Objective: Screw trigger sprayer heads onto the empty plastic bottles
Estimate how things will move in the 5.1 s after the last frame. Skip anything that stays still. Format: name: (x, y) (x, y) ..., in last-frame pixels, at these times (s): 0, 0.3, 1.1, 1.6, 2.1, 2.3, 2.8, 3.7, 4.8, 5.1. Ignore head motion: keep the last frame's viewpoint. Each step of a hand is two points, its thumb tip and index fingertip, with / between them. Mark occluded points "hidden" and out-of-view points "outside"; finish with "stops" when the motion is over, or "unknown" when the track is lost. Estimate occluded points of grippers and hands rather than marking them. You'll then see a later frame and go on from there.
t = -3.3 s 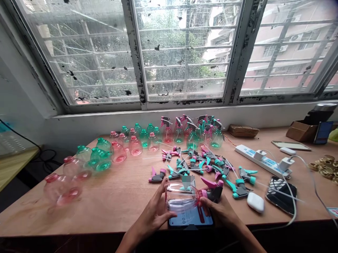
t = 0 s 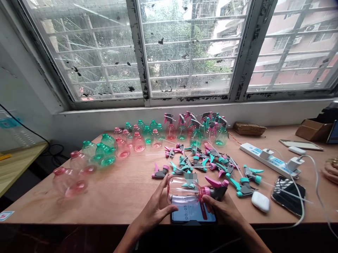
clear pink plastic bottle: (184, 190) (186, 191) (185, 193) (185, 192) (185, 192) (185, 192) (185, 193) (186, 192) (186, 196) (186, 198)
left hand: (178, 208)/(168, 173) (178, 208)/(167, 173) (177, 208)/(169, 175) (179, 211)/(168, 173) (179, 211)/(169, 173) (177, 207)/(170, 174) (179, 211)/(168, 172) (178, 210)/(170, 174) (179, 217)/(170, 177) (179, 218)/(174, 181)
right hand: (203, 194)/(204, 199) (204, 193)/(205, 201) (203, 193)/(205, 197) (203, 193)/(205, 197) (204, 192)/(204, 194) (204, 193)/(204, 196) (204, 193)/(204, 196) (204, 192)/(205, 198) (209, 187)/(213, 209) (209, 189)/(216, 208)

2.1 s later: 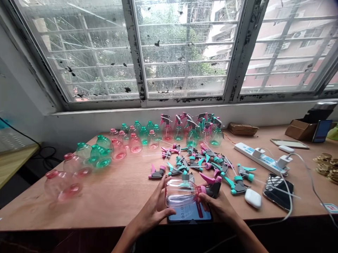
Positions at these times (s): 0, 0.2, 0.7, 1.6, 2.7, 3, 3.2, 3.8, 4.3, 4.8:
clear pink plastic bottle: (181, 192) (182, 192) (181, 193) (182, 192) (183, 196) (183, 198) (184, 202) (186, 141) (177, 136) (178, 139)
pink and grey trigger sprayer head: (212, 188) (212, 188) (213, 188) (213, 188) (215, 189) (216, 191) (216, 189) (208, 140) (181, 124) (179, 125)
left hand: (176, 211)/(166, 174) (174, 207)/(166, 175) (176, 211)/(165, 173) (175, 210)/(167, 175) (175, 217)/(167, 177) (175, 218)/(170, 182) (175, 214)/(171, 185) (174, 156)/(176, 149) (180, 151)/(181, 147) (160, 136)/(158, 130)
right hand: (199, 192)/(200, 194) (200, 192)/(200, 196) (200, 193)/(200, 196) (200, 191)/(201, 197) (205, 186)/(209, 208) (205, 188)/(212, 207) (204, 187)/(212, 205) (201, 140)/(200, 141) (177, 130)/(183, 130) (179, 130)/(185, 128)

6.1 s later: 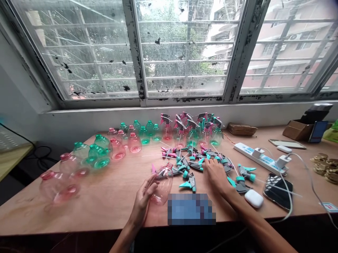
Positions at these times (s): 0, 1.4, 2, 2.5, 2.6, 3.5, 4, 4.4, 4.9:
clear pink plastic bottle: (162, 186) (163, 200) (180, 200) (184, 196) stops
pink and grey trigger sprayer head: (213, 167) (207, 186) (214, 197) (213, 196) stops
left hand: (154, 183)/(155, 174) (158, 206)/(164, 183) (180, 219)/(168, 180) (178, 210)/(168, 177) (177, 210)/(167, 178) (176, 210)/(169, 178) (178, 215)/(168, 178) (176, 210)/(168, 178) (175, 209)/(168, 178)
right hand: (209, 165)/(205, 165) (203, 188)/(202, 172) (206, 198)/(204, 192) (204, 198)/(203, 191) (204, 200)/(204, 193) (205, 199)/(204, 192) (204, 196)/(204, 191) stops

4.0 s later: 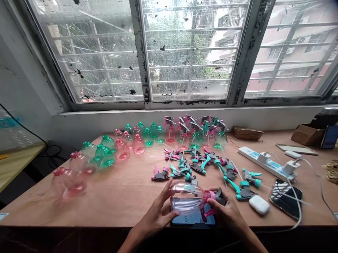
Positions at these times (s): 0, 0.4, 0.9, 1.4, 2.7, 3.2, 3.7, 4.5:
left hand: (180, 215)/(171, 178) (178, 211)/(171, 178) (177, 210)/(171, 179) (174, 205)/(171, 176) (180, 209)/(173, 179) (181, 212)/(174, 180) (180, 211)/(172, 180) (180, 208)/(172, 178)
right hand: (207, 199)/(207, 194) (206, 199)/(206, 194) (206, 199)/(206, 195) (206, 197)/(205, 193) (210, 192)/(208, 190) (209, 193)/(208, 191) stops

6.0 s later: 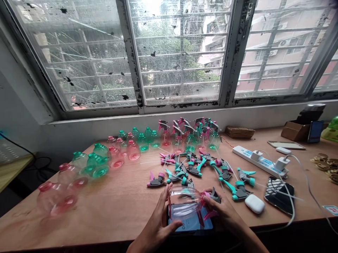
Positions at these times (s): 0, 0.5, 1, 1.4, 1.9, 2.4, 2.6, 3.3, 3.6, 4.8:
clear pink plastic bottle: (185, 202) (185, 202) (185, 203) (185, 202) (185, 203) (186, 202) (184, 203) (185, 200) (184, 201) (182, 191)
pink and grey trigger sprayer head: (212, 199) (212, 199) (212, 199) (212, 200) (213, 200) (213, 200) (212, 201) (212, 199) (212, 200) (209, 192)
left hand: (179, 222)/(168, 184) (179, 222)/(169, 186) (179, 219)/(170, 185) (179, 220)/(170, 185) (179, 220)/(169, 186) (176, 217)/(170, 187) (180, 222)/(167, 184) (177, 214)/(169, 184) (179, 216)/(169, 184) (179, 205)/(167, 175)
right hand: (204, 196)/(204, 195) (204, 196)/(204, 196) (204, 198)/(204, 197) (204, 198)/(204, 197) (204, 199)/(204, 196) (204, 199)/(204, 196) (204, 200)/(204, 197) (203, 200)/(203, 197) (203, 201)/(203, 198) (201, 190)/(199, 189)

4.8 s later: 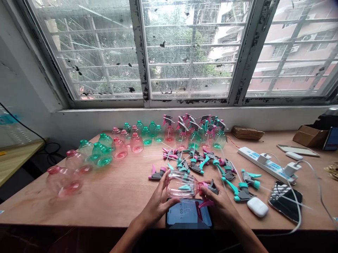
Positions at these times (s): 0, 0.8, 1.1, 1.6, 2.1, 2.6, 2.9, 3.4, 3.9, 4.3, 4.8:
left hand: (179, 200)/(168, 169) (177, 198)/(170, 172) (175, 197)/(170, 172) (172, 192)/(171, 174) (172, 192)/(171, 176) (173, 195)/(170, 178) stops
right hand: (202, 187)/(200, 186) (201, 193)/(201, 190) stops

